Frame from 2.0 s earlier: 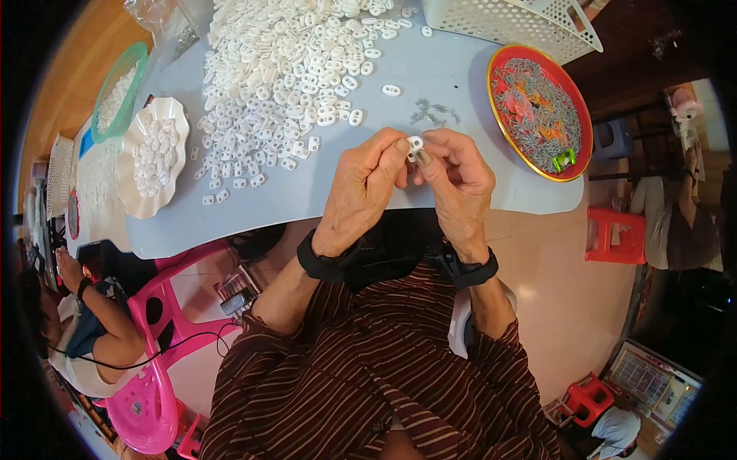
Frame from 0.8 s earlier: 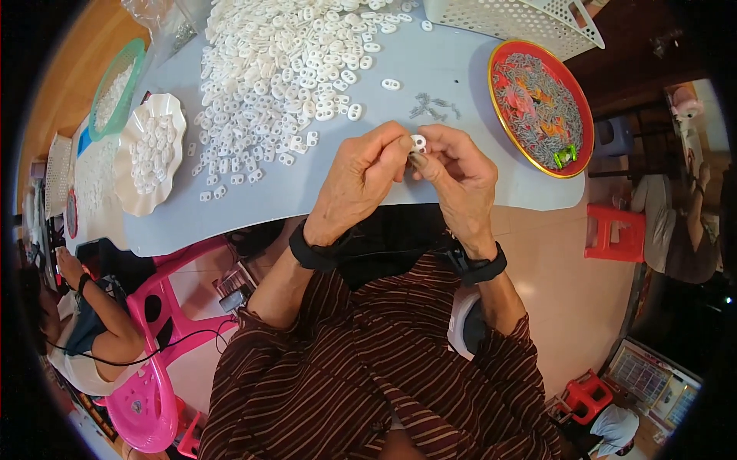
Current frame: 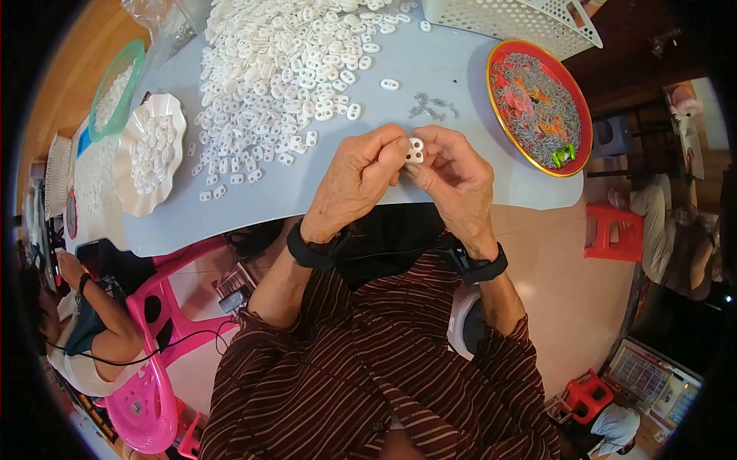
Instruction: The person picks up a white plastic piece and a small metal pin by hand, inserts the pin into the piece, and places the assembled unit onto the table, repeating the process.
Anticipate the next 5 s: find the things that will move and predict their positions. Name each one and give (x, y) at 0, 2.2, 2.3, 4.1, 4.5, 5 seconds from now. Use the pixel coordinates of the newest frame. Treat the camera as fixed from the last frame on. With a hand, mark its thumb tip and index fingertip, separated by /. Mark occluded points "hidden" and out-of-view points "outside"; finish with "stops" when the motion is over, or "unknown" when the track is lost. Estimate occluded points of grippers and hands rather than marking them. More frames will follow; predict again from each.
white oval plastic piece: (416, 145) (418, 164) (417, 163) hidden hidden hidden
left hand: (402, 142)/(402, 158) (409, 156)/(402, 176) (408, 155)/(402, 175) (395, 159)/(400, 163) (390, 161)/(393, 166) (342, 131)/(357, 126)
right hand: (410, 165)/(415, 134) (411, 173)/(418, 159) (411, 172)/(417, 157) (427, 105)/(425, 101) (439, 110)/(436, 101) (395, 176)/(396, 164)

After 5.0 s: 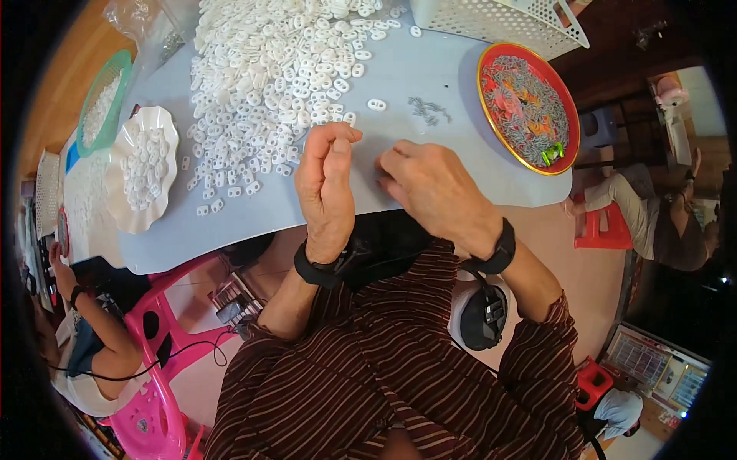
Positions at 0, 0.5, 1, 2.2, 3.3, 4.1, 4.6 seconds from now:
left hand: (338, 142)/(352, 135) (387, 174)/(390, 167) (377, 179)/(376, 174) (379, 183)/(378, 177) (390, 159)/(394, 160) (392, 159)/(397, 165) (390, 169)/(394, 171)
right hand: (390, 183)/(390, 170) (408, 165)/(407, 153) (361, 120)/(362, 114) (355, 123)/(352, 119) (411, 151)/(404, 145) (408, 157)/(406, 139) (406, 162)/(406, 142)

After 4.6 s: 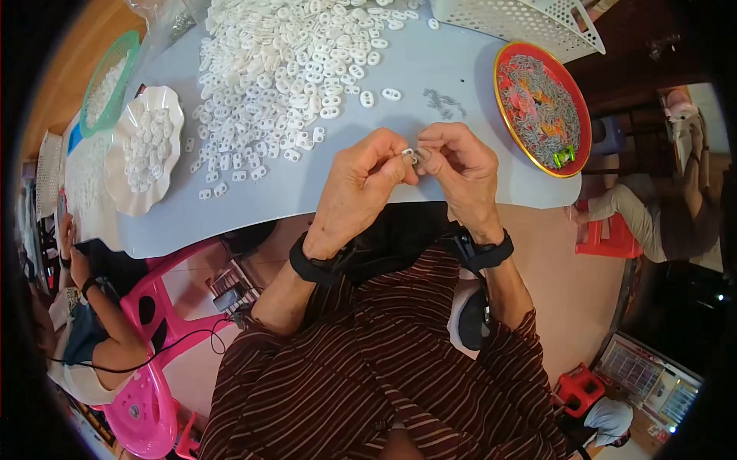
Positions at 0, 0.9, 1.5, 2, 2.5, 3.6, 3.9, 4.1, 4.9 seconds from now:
white oval plastic piece: (391, 94) (391, 94) (397, 92) (402, 99) (406, 107) (406, 107) (413, 129) (412, 126) (425, 137)
white oval plastic piece: (409, 156) (419, 152) hidden hidden (436, 143) (432, 147) (435, 144) (436, 148) (431, 152)
left hand: (403, 160)/(407, 162) (413, 158)/(415, 160) (390, 154)/(395, 149) (377, 141)/(379, 141) (371, 129)/(378, 115) (399, 137)/(407, 110) (404, 142)/(407, 127) (406, 138)/(403, 132) (416, 137)/(414, 145)
right hand: (419, 154)/(421, 134) (427, 147)/(426, 152) (403, 91)/(404, 87) (395, 118)/(402, 117) (440, 146)/(435, 136) (431, 155)/(432, 140) (435, 150)/(434, 136) (436, 153)/(434, 141) (433, 157)/(436, 128)

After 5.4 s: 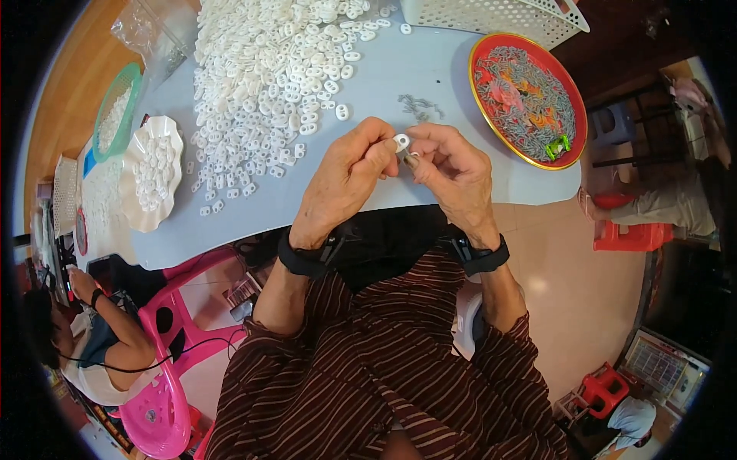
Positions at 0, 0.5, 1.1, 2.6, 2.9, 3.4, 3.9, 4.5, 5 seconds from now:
white oval plastic piece: (400, 141) (401, 143) (401, 142) (417, 144) (412, 138) (413, 141) (413, 143) (415, 146) (417, 148)
left hand: (392, 141)/(392, 152) (392, 143)/(396, 155) (392, 139)/(398, 157) (406, 142)/(408, 158) (401, 135)/(403, 157) (402, 140)/(404, 157) (400, 138)/(402, 162) stops

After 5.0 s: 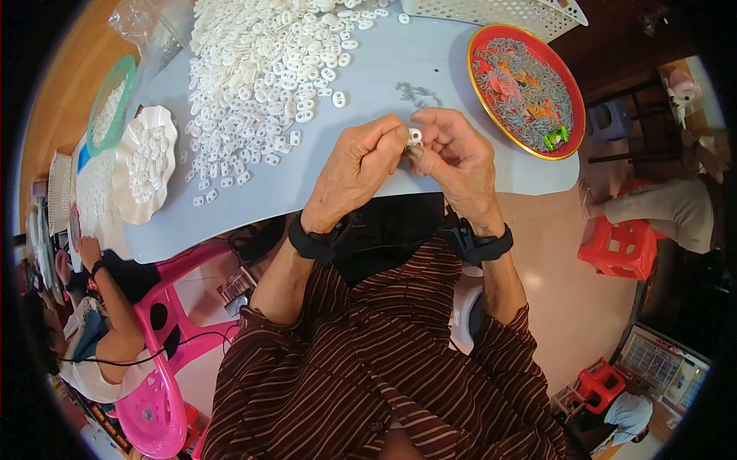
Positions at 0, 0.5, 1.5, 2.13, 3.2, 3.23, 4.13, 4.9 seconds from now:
white oval plastic piece: (413, 136) (412, 136) (414, 144) stops
left hand: (399, 131)/(397, 154) (400, 130)/(395, 156) (401, 136)/(396, 163) (400, 137)/(396, 161) (399, 140)/(394, 167) (399, 140)/(394, 167) (400, 141)/(391, 171) (399, 137)/(403, 162)
right hand: (410, 148)/(414, 120) (405, 154)/(411, 126) (400, 161)/(409, 140) (408, 154)/(407, 136) (398, 164)/(408, 140) (397, 165)/(407, 138) (394, 162)/(412, 145) (400, 159)/(409, 141)

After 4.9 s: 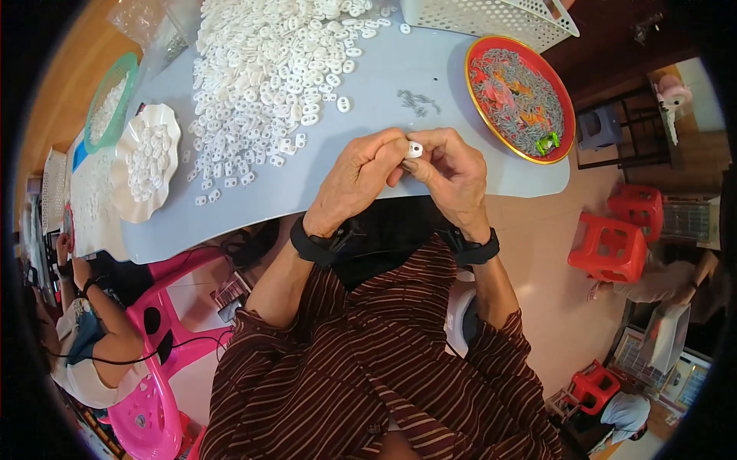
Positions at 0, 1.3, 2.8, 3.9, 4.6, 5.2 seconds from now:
white oval plastic piece: (413, 149) (281, 97) hidden hidden hidden hidden
white oval plastic piece: (413, 154) (284, 101) hidden hidden hidden hidden
left hand: (403, 141)/(405, 164) (357, 194)/(352, 195) (370, 167)/(370, 168) (375, 167)/(368, 170) (373, 164)/(369, 165) (362, 138)/(370, 142)
right hand: (403, 162)/(411, 145) (282, 100)/(276, 96) (349, 94)/(338, 82) (347, 101)/(342, 93) (345, 103)/(350, 99) (382, 129)/(367, 116)

